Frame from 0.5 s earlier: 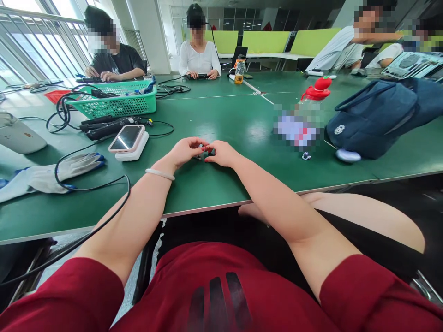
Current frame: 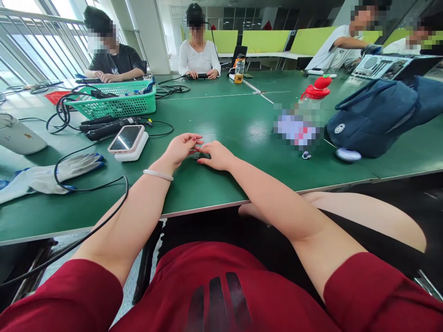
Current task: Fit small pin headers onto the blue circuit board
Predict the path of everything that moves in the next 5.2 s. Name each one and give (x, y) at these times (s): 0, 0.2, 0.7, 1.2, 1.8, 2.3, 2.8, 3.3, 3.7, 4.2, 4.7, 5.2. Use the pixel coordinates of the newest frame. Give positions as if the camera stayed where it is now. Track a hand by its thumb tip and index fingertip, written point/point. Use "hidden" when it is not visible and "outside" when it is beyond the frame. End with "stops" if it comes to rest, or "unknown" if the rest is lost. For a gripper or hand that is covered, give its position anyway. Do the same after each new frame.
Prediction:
small blue circuit board: hidden hidden (194, 145) (202, 146) (202, 145) (202, 144) (207, 144) (207, 145) (204, 147) (199, 142) (195, 142) (196, 145)
left hand: (198, 139)/(201, 138) (193, 138)/(194, 135) (197, 150)/(200, 140) (205, 153)/(207, 143) (204, 154)/(206, 141) (204, 154)/(207, 140) (193, 148)/(190, 140) (204, 144)/(204, 154) (204, 151)/(201, 157) (202, 147)/(198, 150) (196, 146)/(198, 136) (196, 149)/(202, 143)
right hand: (197, 162)/(194, 153) (198, 162)/(195, 161) (206, 150)/(203, 150) (205, 144)/(207, 149) (203, 146)/(208, 152) (203, 146)/(206, 152) (207, 140)/(209, 146) (206, 140)/(208, 146) (202, 144)/(205, 150) (206, 150)/(205, 153) (205, 157)/(207, 158) (206, 150)/(207, 153)

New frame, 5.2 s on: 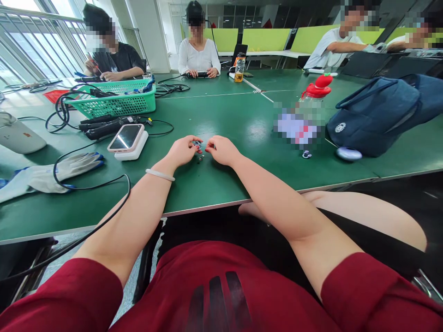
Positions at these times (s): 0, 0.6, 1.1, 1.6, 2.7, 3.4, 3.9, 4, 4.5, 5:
left hand: (197, 148)/(202, 142) (206, 155)/(204, 149) (204, 156)/(206, 147) (199, 149)/(199, 144) (199, 150)/(200, 145) (201, 152)/(201, 147) stops
right hand: (207, 149)/(208, 152) (205, 148)/(206, 150) (204, 148)/(204, 151) (204, 158)/(203, 157) (200, 160)/(201, 162) (205, 149)/(205, 153) stops

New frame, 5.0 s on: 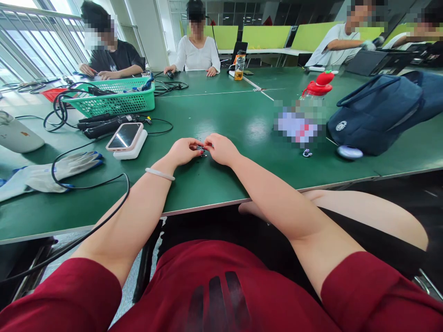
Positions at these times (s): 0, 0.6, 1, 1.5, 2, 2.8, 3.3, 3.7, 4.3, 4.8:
right hand: (207, 146)/(205, 150) (205, 147)/(204, 151) (206, 146)/(204, 150) (206, 147)/(205, 151) (205, 146)/(204, 149) (197, 160)/(199, 161) (196, 156)/(198, 160) (197, 162)/(198, 161) (206, 144)/(206, 147) (206, 143)/(206, 146)

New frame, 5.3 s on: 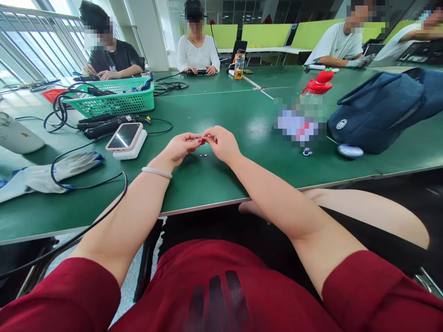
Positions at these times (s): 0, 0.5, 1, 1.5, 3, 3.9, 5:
left hand: (204, 142)/(202, 139) (202, 143)/(199, 139) (204, 143)/(200, 140) (204, 146)/(200, 141) (206, 152)/(204, 145) (206, 146)/(205, 139) (155, 146)/(158, 144)
right hand: (205, 136)/(203, 140) (200, 158)/(203, 155) (206, 155)/(204, 156) (210, 151)/(209, 154) (206, 143)/(203, 146) (202, 146)/(204, 145) (203, 147)/(207, 152)

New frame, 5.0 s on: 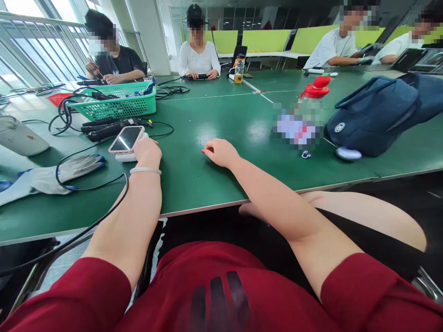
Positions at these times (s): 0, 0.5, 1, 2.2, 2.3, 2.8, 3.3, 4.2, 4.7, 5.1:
left hand: (156, 148)/(159, 146) (156, 146)/(158, 143) (183, 146)/(183, 143) (209, 149)/(210, 144) (209, 149)/(211, 144) (209, 152)/(211, 146) (208, 148)/(209, 143) (207, 147)/(208, 143) (201, 137)/(201, 135) (201, 139)/(202, 136)
right hand: (204, 150)/(207, 155) (204, 152)/(207, 157) (204, 153)/(207, 158) (203, 154)/(206, 155) (203, 154)/(206, 155) (201, 158)/(206, 159) (205, 154)/(206, 156) (200, 158)/(202, 158) (195, 162)/(191, 153) (198, 162)/(194, 161)

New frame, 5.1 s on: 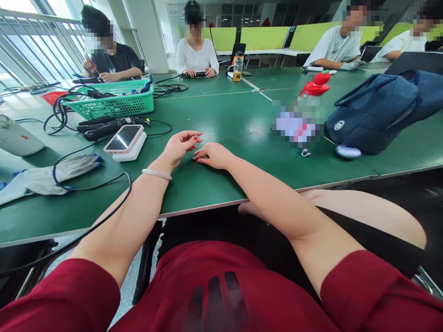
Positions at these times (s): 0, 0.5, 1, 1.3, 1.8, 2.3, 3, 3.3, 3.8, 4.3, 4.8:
small blue circuit board: hidden hidden hidden hidden hidden (211, 146) (199, 144) stops
left hand: (201, 138)/(201, 135) (199, 142)/(201, 142) (193, 139)/(198, 140) (194, 139)/(198, 139) (195, 140)/(199, 140) (197, 143)/(198, 141) (203, 148)/(204, 140) stops
right hand: (198, 161)/(193, 160) (201, 150)/(200, 152) (194, 166)/(186, 163) (199, 159)/(193, 158) (202, 156)/(202, 157) (208, 148)/(204, 149) (203, 142)/(207, 148) (203, 142)/(208, 149) (202, 146)/(206, 152) (201, 147)/(207, 153) (204, 148)/(204, 148)

